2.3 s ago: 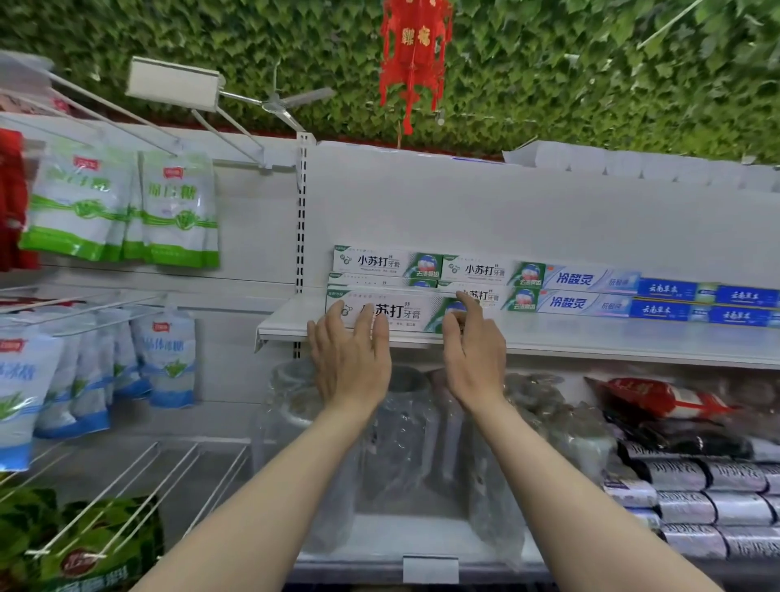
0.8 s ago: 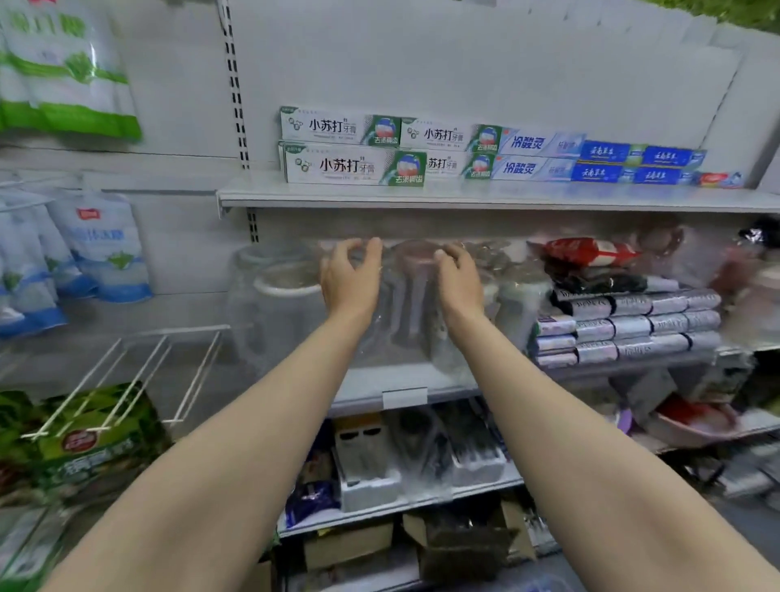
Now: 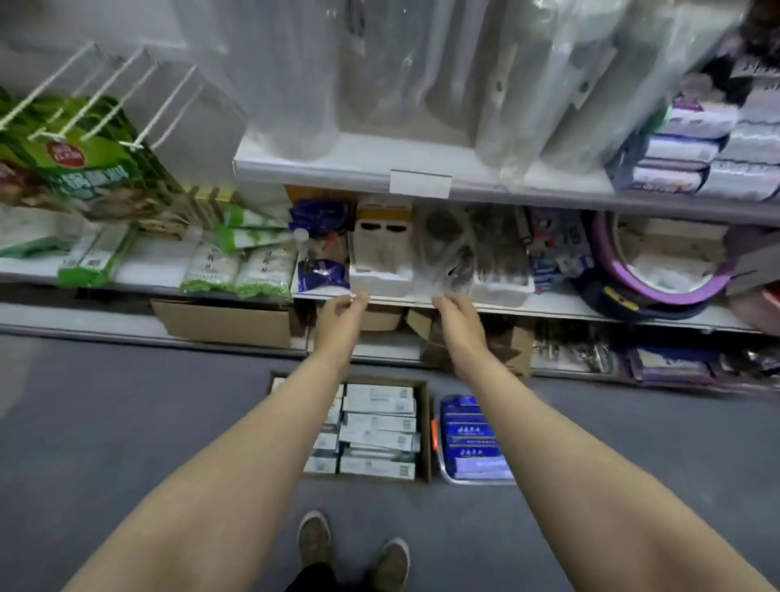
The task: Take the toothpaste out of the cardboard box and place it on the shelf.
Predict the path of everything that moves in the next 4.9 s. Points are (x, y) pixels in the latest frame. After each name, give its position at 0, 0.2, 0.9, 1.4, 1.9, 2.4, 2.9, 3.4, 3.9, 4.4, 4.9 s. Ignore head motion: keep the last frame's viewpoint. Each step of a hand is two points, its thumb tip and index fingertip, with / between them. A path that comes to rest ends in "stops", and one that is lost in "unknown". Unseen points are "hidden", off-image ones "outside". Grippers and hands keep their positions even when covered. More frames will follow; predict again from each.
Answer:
white and green toothpaste box: (314, 441) (314, 441) (314, 441) (314, 441) (314, 441) (314, 441) (297, 437) (298, 436) (298, 440) (308, 411) (320, 297)
white and green toothpaste box: (379, 438) (379, 438) (379, 438) (376, 440) (373, 440) (371, 413) (370, 416) (371, 418) (369, 416) (389, 402) (436, 298)
left hand: (365, 292)/(359, 299) (343, 348)/(337, 356) (332, 410)/(326, 417) (335, 420)/(332, 424) (329, 418)/(329, 428) (316, 411)/(321, 421) (303, 427)/(292, 449) (303, 415)/(295, 447) (308, 426)/(297, 450) (318, 407)/(312, 416) (332, 301)/(329, 301)
right hand: (437, 296)/(441, 293) (415, 352)/(419, 351) (392, 426)/(402, 424) (396, 450)/(407, 428) (387, 445)/(397, 448) (388, 431)/(386, 435) (384, 440)/(381, 440) (384, 440)/(380, 440) (382, 441)/(381, 446) (402, 426)/(402, 431) (454, 352)/(448, 353)

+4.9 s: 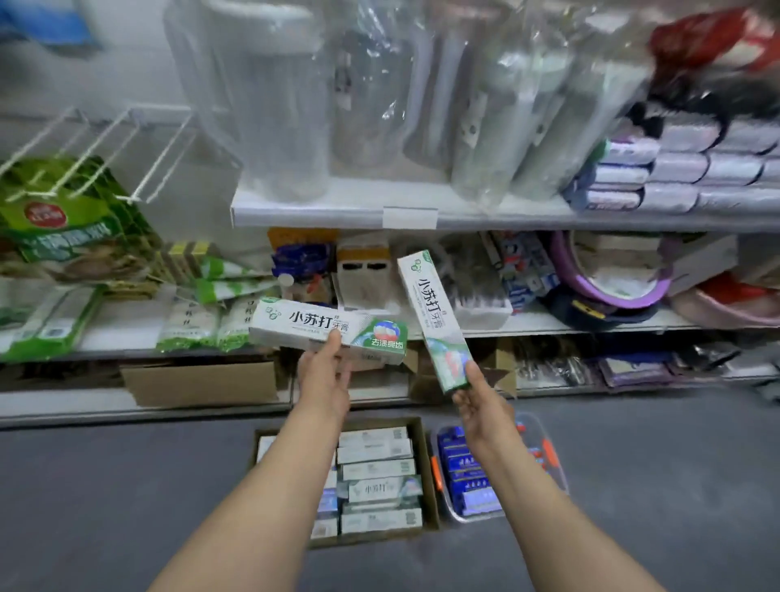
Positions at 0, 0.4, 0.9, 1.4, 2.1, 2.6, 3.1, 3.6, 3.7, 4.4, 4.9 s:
white and green toothpaste box: (328, 331) (361, 138) outside outside outside outside outside outside stops
white and green toothpaste box: (436, 321) (539, 137) outside outside outside outside outside outside outside outside outside
left hand: (339, 334)/(333, 336) (377, 161)/(372, 153) outside outside outside outside outside outside outside outside outside
right hand: (464, 368)/(456, 371) (580, 217)/(554, 224) outside outside outside outside outside outside outside outside outside

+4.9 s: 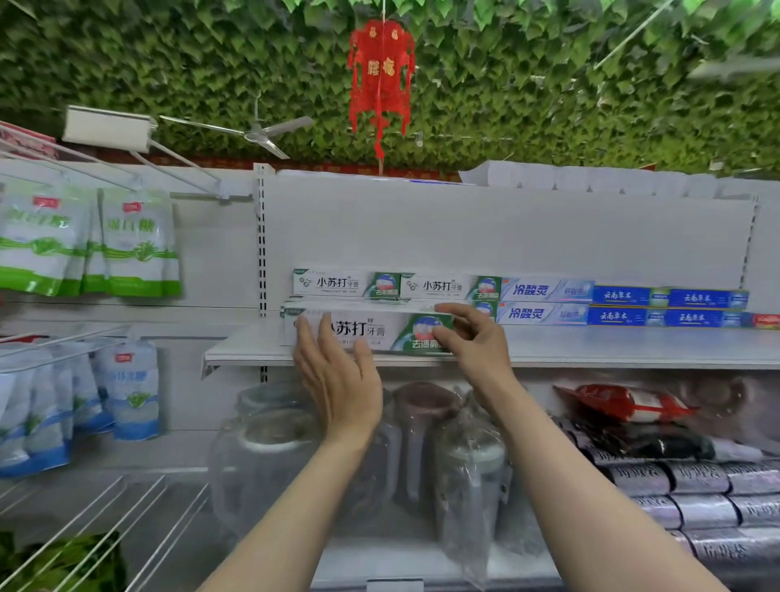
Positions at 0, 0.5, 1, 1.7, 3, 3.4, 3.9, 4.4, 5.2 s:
white and green toothpaste box: (375, 331) (352, 338) (346, 337) (344, 334) (343, 323) stops
left hand: (357, 339)/(325, 318) (346, 341)/(323, 322) (340, 342)/(318, 319) (329, 341)/(317, 329) (324, 348)/(311, 333) (337, 464)/(332, 457) outside outside outside
right hand: (434, 332)/(436, 310) (414, 313)/(438, 297) (408, 302)/(433, 293) (398, 332)/(415, 313) (386, 350)/(406, 332) (395, 462)/(407, 447) outside outside outside

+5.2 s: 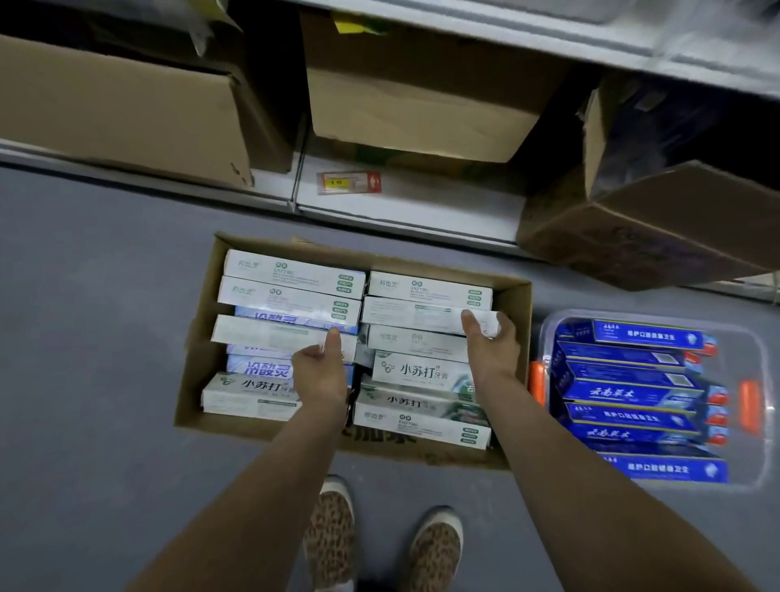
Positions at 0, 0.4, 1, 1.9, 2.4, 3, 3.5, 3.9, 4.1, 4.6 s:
white and green toothpaste box: (284, 338) (285, 337) (284, 342) (159, 266) hidden hidden hidden hidden hidden hidden
white and green toothpaste box: (430, 317) (431, 316) (428, 330) (622, 247) hidden hidden hidden hidden hidden hidden
left hand: (331, 329)/(325, 352) (318, 325)/(291, 359) (309, 317)/(289, 363) (290, 274)/(287, 303) unknown
right hand: (466, 313)/(498, 314) (471, 293)/(511, 308) (468, 329)/(490, 336) outside/(775, 337) unknown

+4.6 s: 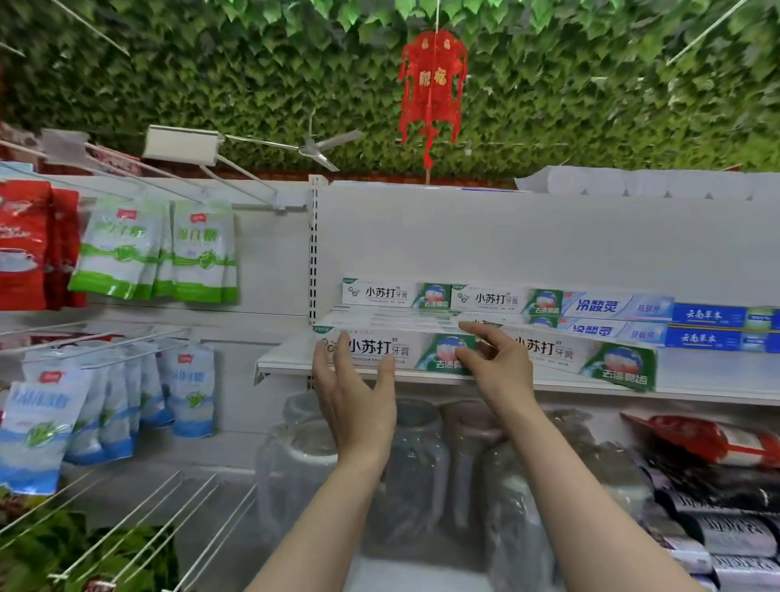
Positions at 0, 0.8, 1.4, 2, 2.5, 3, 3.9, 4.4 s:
white and green toothpaste box: (575, 358) (575, 358) (575, 358) (570, 352) (480, 289) (396, 304) stops
left hand: (387, 353)/(343, 330) (420, 347)/(383, 327) (544, 347)/(514, 338) (540, 332)/(506, 325) (413, 301)/(370, 288) (348, 304)/(324, 299) (384, 298)/(364, 307) (381, 298)/(360, 305)
right hand: (454, 349)/(459, 324) (484, 347)/(510, 326) (628, 348)/(647, 335) (619, 352)/(641, 340) (526, 304)/(549, 284) (456, 310)/(461, 286) (435, 308)/(451, 293) (432, 313)/(449, 300)

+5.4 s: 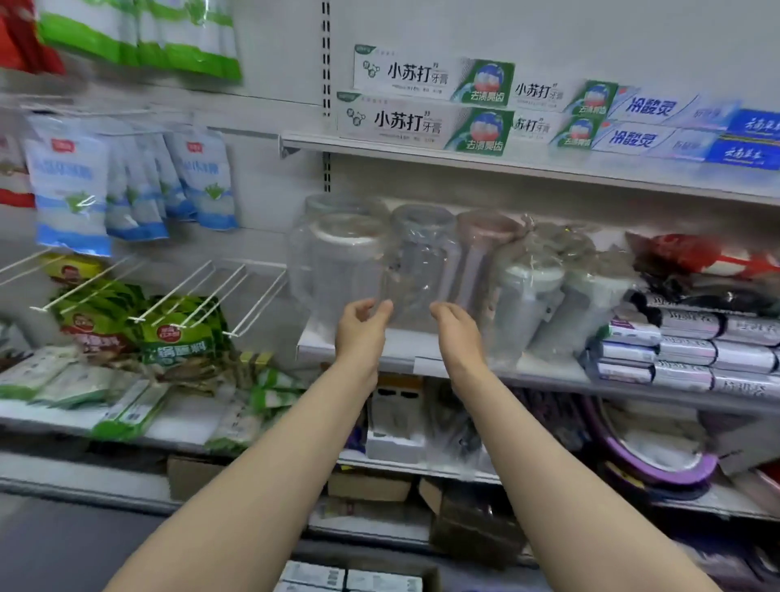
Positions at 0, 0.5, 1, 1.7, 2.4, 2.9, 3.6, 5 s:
white and green toothpaste box: hidden hidden outside outside outside outside outside (440, 266)
white and green toothpaste box: hidden outside outside outside outside outside outside (592, 287)
left hand: (387, 300)/(377, 301) (344, 480)/(336, 486) outside outside (317, 584)/outside (317, 584)/outside outside (490, 305)/(492, 296)
right hand: (435, 304)/(430, 300) (397, 469)/(392, 482) outside outside outside outside outside (631, 339)/(625, 356)

